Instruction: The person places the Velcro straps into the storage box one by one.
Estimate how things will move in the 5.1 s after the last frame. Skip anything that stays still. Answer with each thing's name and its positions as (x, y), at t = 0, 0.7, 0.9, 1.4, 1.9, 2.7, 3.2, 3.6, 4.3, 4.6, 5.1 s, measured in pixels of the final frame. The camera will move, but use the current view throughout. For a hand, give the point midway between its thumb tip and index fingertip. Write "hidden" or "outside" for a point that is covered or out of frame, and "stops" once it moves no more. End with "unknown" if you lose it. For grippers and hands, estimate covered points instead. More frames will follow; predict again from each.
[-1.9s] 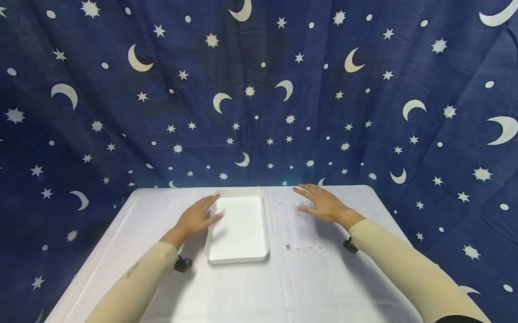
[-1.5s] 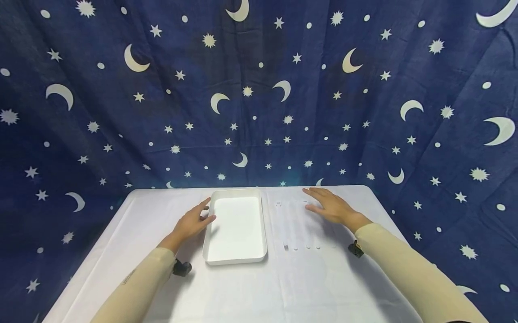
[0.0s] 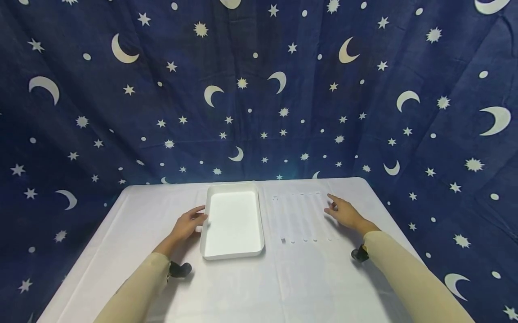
right hand: (330, 202) (331, 218) (332, 219) stops

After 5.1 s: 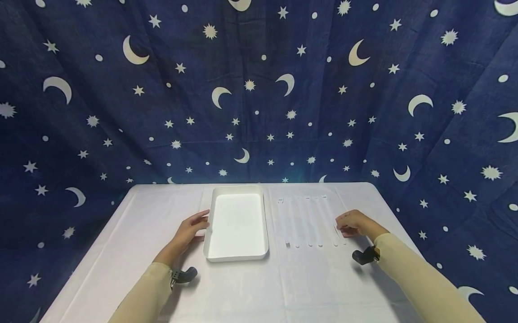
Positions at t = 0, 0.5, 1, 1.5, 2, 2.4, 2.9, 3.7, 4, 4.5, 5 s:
white Velcro strap: (335, 220) (334, 217) (332, 214) (324, 205) (309, 205) (299, 208) (289, 211) (275, 213) (269, 213) (257, 216) (249, 217)
right hand: (341, 227) (340, 224) (339, 220) (331, 213) (315, 215) (304, 217) (294, 219) (279, 219) (273, 220) (260, 221) (252, 222)

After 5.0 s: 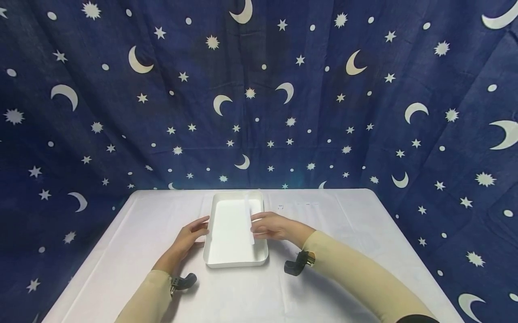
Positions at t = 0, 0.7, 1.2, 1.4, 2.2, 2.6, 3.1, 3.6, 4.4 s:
white Velcro strap: (249, 222) (237, 224) (230, 224) (227, 226) (223, 230) (221, 231) stops
right hand: (252, 227) (238, 229) (231, 232) (228, 233) (223, 238) (221, 240) (222, 242) (223, 240) (283, 205)

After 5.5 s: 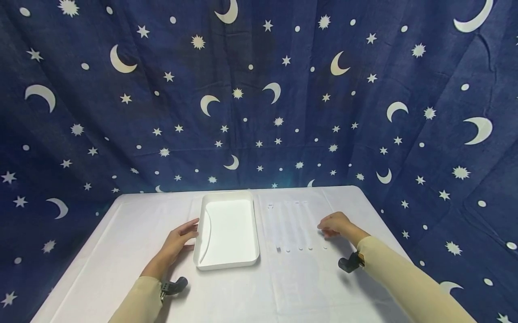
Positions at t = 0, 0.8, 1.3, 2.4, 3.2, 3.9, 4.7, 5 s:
white Velcro strap: (316, 225) (316, 225) (316, 225) (315, 225) (313, 222) (310, 218) (308, 212) (308, 207)
right hand: (324, 228) (323, 234) (323, 234) (322, 234) (322, 233) (316, 230) (316, 218) (316, 215)

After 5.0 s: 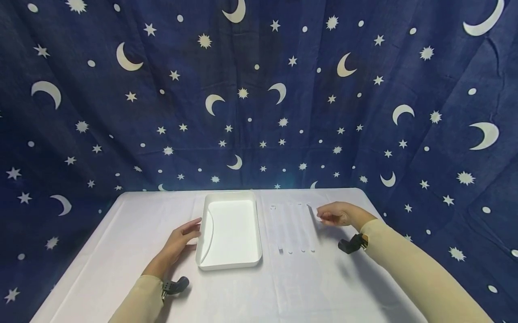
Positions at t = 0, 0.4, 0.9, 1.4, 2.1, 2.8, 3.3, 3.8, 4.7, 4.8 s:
white Velcro strap: (312, 209) (313, 207) (301, 209) (287, 214) (271, 212) (257, 216) (248, 222) (244, 224) (232, 227) (231, 227)
right hand: (320, 216) (319, 214) (305, 217) (293, 220) (275, 221) (259, 224) (251, 230) (246, 232) (234, 237) (233, 237)

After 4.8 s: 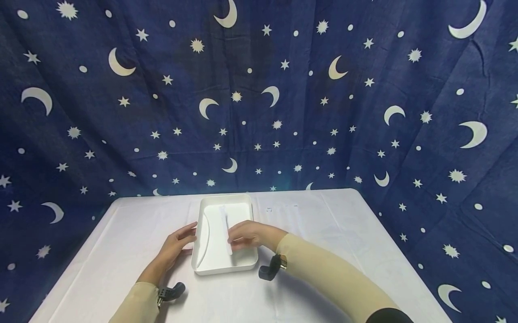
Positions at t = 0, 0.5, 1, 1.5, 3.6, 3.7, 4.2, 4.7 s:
white Velcro strap: (227, 231) (221, 233) (219, 236) (216, 239) hidden (213, 241) stops
right hand: (228, 241) (223, 243) (220, 246) (217, 250) unknown

